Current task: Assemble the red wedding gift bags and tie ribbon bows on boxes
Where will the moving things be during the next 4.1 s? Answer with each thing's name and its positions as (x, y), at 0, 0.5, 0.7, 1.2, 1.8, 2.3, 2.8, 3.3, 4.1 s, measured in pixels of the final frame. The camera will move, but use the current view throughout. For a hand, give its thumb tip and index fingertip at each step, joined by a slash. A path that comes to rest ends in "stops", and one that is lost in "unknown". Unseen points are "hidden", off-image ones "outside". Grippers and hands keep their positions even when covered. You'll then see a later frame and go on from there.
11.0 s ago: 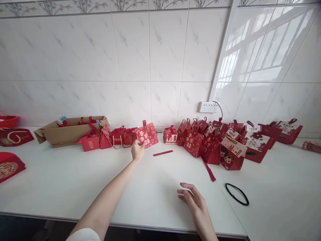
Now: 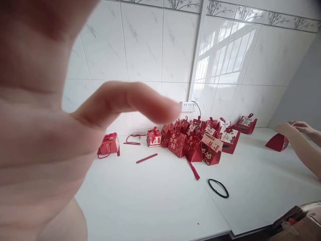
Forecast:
red bow-tied gift box with red cord handles: (109, 145) (109, 145) (109, 145) (108, 145) (148, 146) (153, 168) (153, 167) (153, 164) (157, 163)

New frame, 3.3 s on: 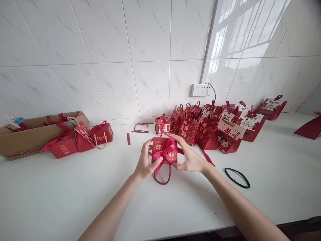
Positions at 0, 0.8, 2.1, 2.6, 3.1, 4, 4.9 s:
red bow-tied gift box with red cord handles: (165, 151) (169, 150) (167, 149) (165, 150) (164, 149) (161, 147) (159, 147)
left hand: (162, 155)/(154, 139) (165, 155)/(158, 155) (159, 148)/(154, 155) (154, 144)/(152, 150) (153, 143)/(150, 150) (161, 146)/(152, 134) (160, 145)/(151, 136)
right hand: (175, 162)/(170, 134) (175, 143)/(180, 141) (177, 141)/(180, 146) (175, 145)/(179, 150) (174, 147)/(179, 151) (173, 145)/(175, 151) (167, 156)/(167, 155)

